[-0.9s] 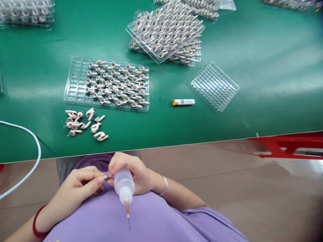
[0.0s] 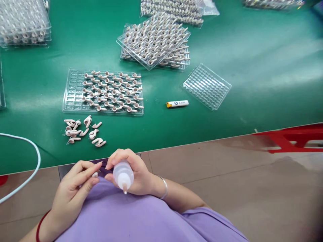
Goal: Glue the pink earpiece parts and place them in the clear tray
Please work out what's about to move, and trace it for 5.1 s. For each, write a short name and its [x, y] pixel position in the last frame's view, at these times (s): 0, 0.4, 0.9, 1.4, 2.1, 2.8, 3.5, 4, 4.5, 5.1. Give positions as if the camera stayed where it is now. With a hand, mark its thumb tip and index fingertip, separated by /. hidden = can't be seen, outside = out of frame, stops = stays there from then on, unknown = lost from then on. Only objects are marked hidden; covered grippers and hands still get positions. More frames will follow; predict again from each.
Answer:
translucent glue bottle with needle tip: [123, 175] [122, 177] [123, 165] [126, 141] [110, 155] [121, 153] [116, 155] [126, 141] [126, 141] [137, 127]
pink earpiece part: [95, 175] [100, 175] [101, 183] [91, 164] [97, 176] [93, 166] [94, 166] [76, 151] [81, 156] [88, 158]
left hand: [95, 177]/[103, 165] [91, 177]/[104, 164] [96, 182]/[109, 171] [92, 170]/[91, 165] [96, 180]/[100, 176] [95, 169]/[95, 166] [93, 164]/[96, 163] [77, 147]/[80, 146] [83, 152]/[87, 152] [89, 162]/[88, 160]
right hand: [107, 182]/[114, 167] [105, 192]/[112, 169] [104, 178]/[114, 160] [117, 152]/[124, 135] [100, 178]/[104, 155] [105, 170]/[115, 148] [103, 170]/[112, 149] [114, 149]/[123, 134] [115, 149]/[124, 134] [129, 134]/[137, 118]

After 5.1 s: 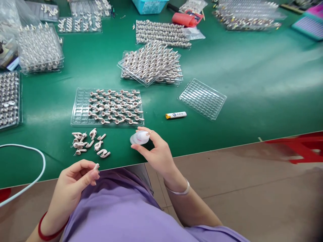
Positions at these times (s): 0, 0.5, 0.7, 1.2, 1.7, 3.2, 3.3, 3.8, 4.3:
pink earpiece part: [96, 168] [102, 173] [101, 174] [105, 175] [108, 177] [42, 119] [35, 122] hidden hidden
left hand: [97, 172]/[95, 170] [103, 179]/[103, 171] [99, 181]/[103, 173] [97, 181]/[106, 173] [99, 179]/[107, 175] [43, 119]/[47, 116] [39, 120]/[42, 118] [52, 125]/[55, 121] [52, 124]/[56, 121]
right hand: [133, 145]/[139, 130] [116, 173]/[114, 179] [112, 175]/[111, 180] [114, 181]/[110, 191] [121, 187]/[116, 191] [42, 117]/[35, 113] [4, 92]/[5, 88] [11, 93]/[7, 88] [11, 92]/[8, 87]

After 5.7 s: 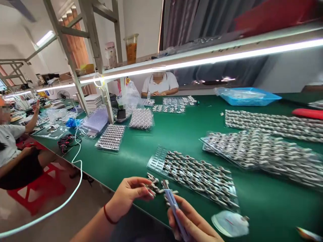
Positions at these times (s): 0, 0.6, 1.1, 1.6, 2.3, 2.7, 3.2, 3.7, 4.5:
pink earpiece part: [151, 192] [158, 179] [162, 190] [164, 195] [167, 197] [167, 199] [168, 199] stops
light blue cutter: [173, 206] [176, 192] [178, 195] [172, 198] [174, 200] [175, 200] [175, 202] [176, 201] [177, 204]
left hand: [149, 188]/[150, 182] [159, 177]/[157, 175] [165, 185]/[164, 183] [169, 191]/[166, 189] [171, 192]/[168, 191] [172, 193]/[169, 193] [174, 195]/[171, 194] [173, 193]/[170, 193] [174, 196]/[172, 196]
right hand: [175, 203]/[164, 195] [183, 201]/[173, 201] [178, 201]/[168, 195] [168, 201]/[174, 210] [169, 203]/[176, 213] [169, 203]/[178, 215] [170, 205]/[179, 219] [171, 203]/[178, 214] [171, 207]/[181, 219]

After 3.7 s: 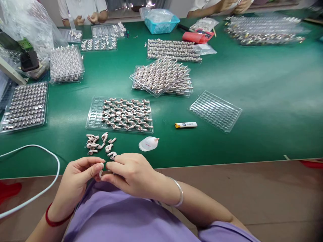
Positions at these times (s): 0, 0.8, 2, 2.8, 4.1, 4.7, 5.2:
pink earpiece part: [100, 173] [101, 174] [102, 174] [103, 175] [104, 175] [101, 175] [73, 159]
light blue cutter: [106, 172] [108, 174] [109, 174] [109, 174] [117, 178] [123, 189] [99, 147]
left hand: [103, 165]/[103, 163] [105, 166]/[105, 164] [106, 166]/[106, 165] [106, 167]/[106, 165] [106, 167]/[105, 165] [103, 167]/[103, 164] [69, 162]/[68, 160]
right hand: [103, 177]/[114, 175] [104, 179]/[117, 177] [105, 179]/[117, 176] [105, 181]/[117, 177] [108, 186]/[115, 178] [109, 179]/[107, 183] [71, 131]/[73, 129]

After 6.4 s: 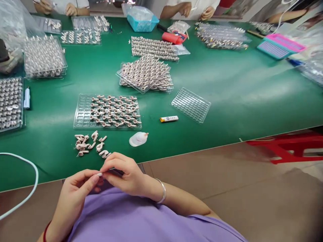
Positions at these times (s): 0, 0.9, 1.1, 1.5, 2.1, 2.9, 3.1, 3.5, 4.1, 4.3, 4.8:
pink earpiece part: [100, 175] [99, 182] [100, 182] [102, 183] [102, 183] [104, 184] [104, 185] [104, 183] [105, 186] [105, 186] [103, 184]
left hand: [100, 178]/[101, 177] [103, 186]/[101, 181] [104, 186]/[103, 179] [106, 186]/[106, 181] [106, 188]/[106, 181] [109, 188]/[109, 182] [109, 188]/[109, 183] [108, 187]/[106, 181] [110, 188]/[108, 184] [112, 189]/[110, 186] [106, 185]/[103, 180]
right hand: [102, 175]/[101, 175] [107, 186]/[111, 182] [109, 185]/[113, 185] [110, 187]/[115, 187] [111, 188]/[117, 188] [110, 189]/[114, 192] [107, 193]/[109, 195] [110, 189]/[119, 190] [110, 194]/[115, 198] [110, 196]/[116, 199] [126, 182]/[139, 177]

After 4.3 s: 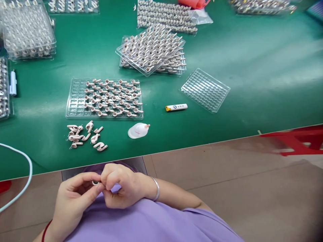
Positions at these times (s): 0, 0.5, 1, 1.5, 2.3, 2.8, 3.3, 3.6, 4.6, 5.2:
translucent glue bottle with needle tip: [138, 130] [138, 130] [137, 131] [116, 153] [116, 160] [113, 172] [116, 198] [118, 207] [119, 160] [112, 167]
pink earpiece part: [96, 182] [94, 179] [92, 170] [90, 170] [82, 163] [96, 175] [101, 188] [102, 193] [92, 174] [83, 164]
left hand: [103, 185]/[102, 181] [97, 181]/[95, 175] [91, 177]/[90, 172] [86, 174]/[88, 171] [84, 165]/[82, 162] [96, 175]/[101, 174] [102, 188]/[108, 192] [107, 194]/[105, 206] [91, 176]/[95, 172] [85, 166]/[84, 165]
right hand: [102, 191]/[106, 197] [117, 180]/[132, 177] [130, 137]/[136, 124] [113, 168]/[114, 144] [111, 173]/[112, 151] [104, 184]/[107, 163] [106, 196]/[108, 190] [107, 204]/[102, 199] [116, 174]/[116, 154] [112, 176]/[108, 158]

